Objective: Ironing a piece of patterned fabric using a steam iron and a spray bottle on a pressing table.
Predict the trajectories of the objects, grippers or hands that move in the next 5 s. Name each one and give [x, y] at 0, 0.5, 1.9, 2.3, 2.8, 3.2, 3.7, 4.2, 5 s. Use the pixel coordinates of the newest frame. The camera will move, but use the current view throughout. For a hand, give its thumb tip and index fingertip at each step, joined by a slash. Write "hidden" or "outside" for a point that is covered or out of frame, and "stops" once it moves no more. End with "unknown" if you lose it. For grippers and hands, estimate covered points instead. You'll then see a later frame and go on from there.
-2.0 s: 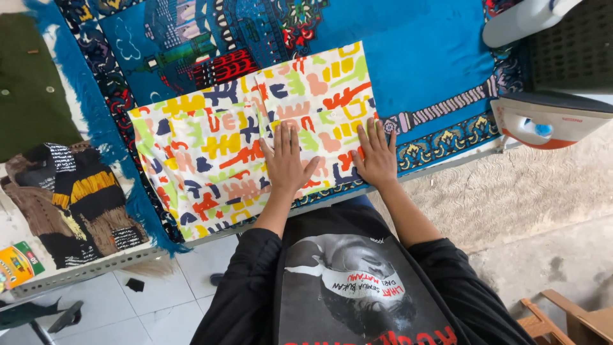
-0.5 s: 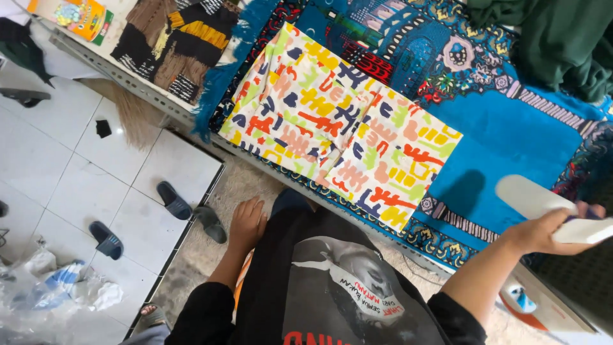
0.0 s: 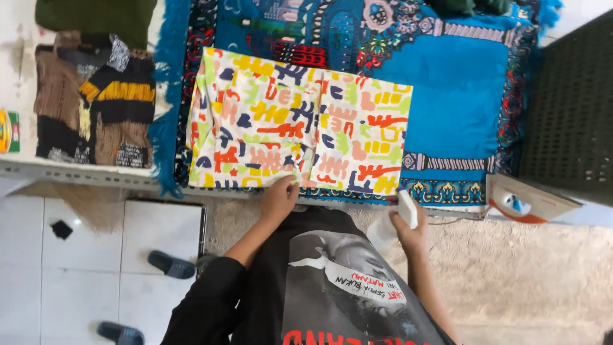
white spray bottle: [391, 222] [369, 235] [373, 198] [353, 200] [376, 239] [381, 205] [461, 149] [495, 117] [487, 118]
left hand: [298, 185]/[296, 179] [318, 180]/[314, 182] [312, 179]/[308, 177] [313, 180]/[309, 178] [317, 180]/[311, 179] [318, 181]/[311, 178] [317, 178]/[311, 176] [314, 176]/[312, 177] [313, 175]/[313, 178]
right hand: [384, 210]/[391, 199] [363, 226]/[364, 218] [377, 187]/[376, 180] [348, 189]/[350, 182] [379, 228]/[381, 219] [375, 200]/[379, 191] [460, 147]/[485, 134] [482, 118]/[532, 118] [521, 204]/[541, 210]

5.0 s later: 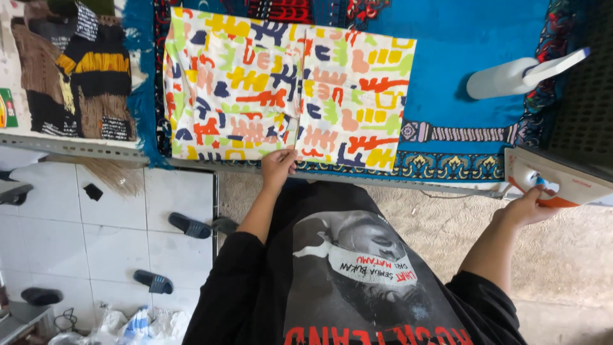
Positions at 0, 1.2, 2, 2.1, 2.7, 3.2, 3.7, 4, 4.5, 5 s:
white and orange steam iron: [554, 180] [315, 139] [310, 118] [309, 110] [306, 116] [314, 163] [319, 107] [325, 151] [332, 127] [341, 118]
left hand: [296, 151]/[297, 154] [293, 156]/[294, 155] [292, 157]/[294, 155] [291, 157]/[294, 156] [283, 151]/[287, 170] [278, 129]/[286, 109] [286, 140]/[297, 115] stops
right hand: [541, 184]/[565, 192] [312, 141]/[318, 139] [299, 117]/[314, 121] [299, 106]/[313, 110] [292, 115]/[309, 121] [306, 168]/[320, 165] [312, 102]/[326, 106] [318, 151]/[332, 151] [325, 125]/[338, 129] [335, 114]/[347, 120]

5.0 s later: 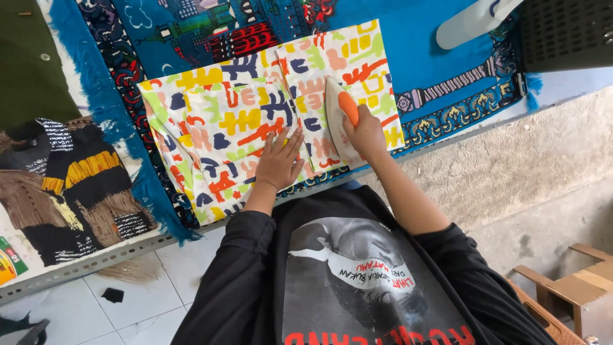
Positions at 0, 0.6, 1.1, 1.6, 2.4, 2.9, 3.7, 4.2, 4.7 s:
white and orange steam iron: [345, 119] [359, 141] [339, 157] [332, 143] [359, 132] [357, 130] [378, 132] [392, 99] [407, 117]
right hand: [341, 118]/[353, 118] [357, 146]/[367, 135] [340, 166]/[346, 158] [334, 154]/[335, 148] [359, 137]/[365, 125] [357, 137]/[363, 128] [380, 140]/[384, 133] [392, 102]/[399, 96] [409, 120]/[412, 116]

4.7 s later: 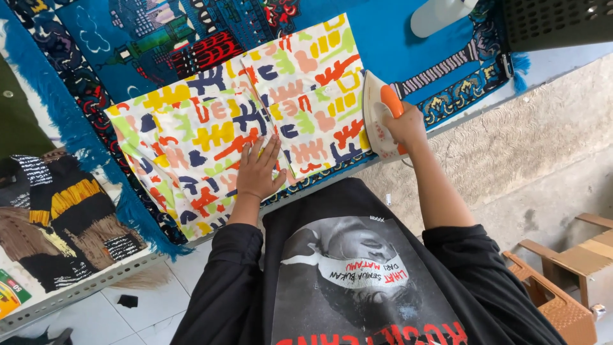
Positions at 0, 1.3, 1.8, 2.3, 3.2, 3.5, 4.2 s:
white and orange steam iron: [385, 113] [382, 150] [370, 132] [306, 168] [390, 86] [415, 101] [507, 43]
right hand: [387, 116]/[390, 111] [382, 158]/[385, 152] [372, 139]/[375, 132] [316, 183]/[317, 172] [409, 92]/[406, 79] [431, 110]/[429, 97] [505, 59]/[533, 42]

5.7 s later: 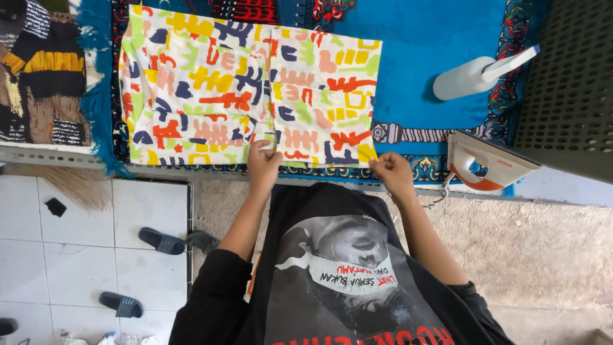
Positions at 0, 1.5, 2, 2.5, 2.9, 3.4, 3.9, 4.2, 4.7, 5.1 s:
left hand: [278, 154]/[269, 143] [284, 48]/[279, 34] [286, 36]/[284, 33] [303, 52]/[299, 28] [306, 118]/[296, 91] [301, 150]/[293, 123] [283, 154]/[274, 132] [282, 157]/[269, 144] [282, 151]/[277, 151] [287, 145]/[274, 135]
right hand: [368, 161]/[377, 162] [379, 54]/[382, 42] [380, 41]/[382, 44] [367, 53]/[380, 35] [345, 112]/[358, 90] [345, 151]/[358, 125] [449, 200]/[482, 202] [414, 190]/[429, 188] [366, 166]/[369, 166] [356, 175]/[361, 169]

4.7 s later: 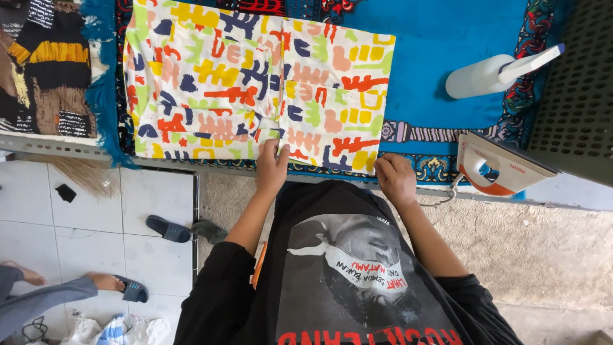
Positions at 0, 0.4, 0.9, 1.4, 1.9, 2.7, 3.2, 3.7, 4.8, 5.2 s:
white spray bottle: [494, 75] [494, 75] [494, 75] [494, 75] [494, 75] [494, 75] [494, 75] [494, 75] [444, 71] [388, 112]
left hand: [287, 146]/[282, 146] [292, 141]/[280, 131] [285, 147]/[274, 134] [277, 151]/[271, 141] [289, 86]/[290, 79] [323, 143]/[323, 118] [304, 156]/[295, 130] [299, 158]/[284, 132] [285, 134]/[281, 107] [302, 74]/[297, 52]
right hand: [373, 163]/[376, 164] [363, 172]/[368, 166] [372, 167]/[369, 166] [365, 177]/[372, 164] [369, 164]/[378, 154] [367, 160]/[380, 141] [353, 160]/[364, 132] [409, 181]/[417, 171] [434, 59]/[438, 41] [376, 111]/[376, 101]

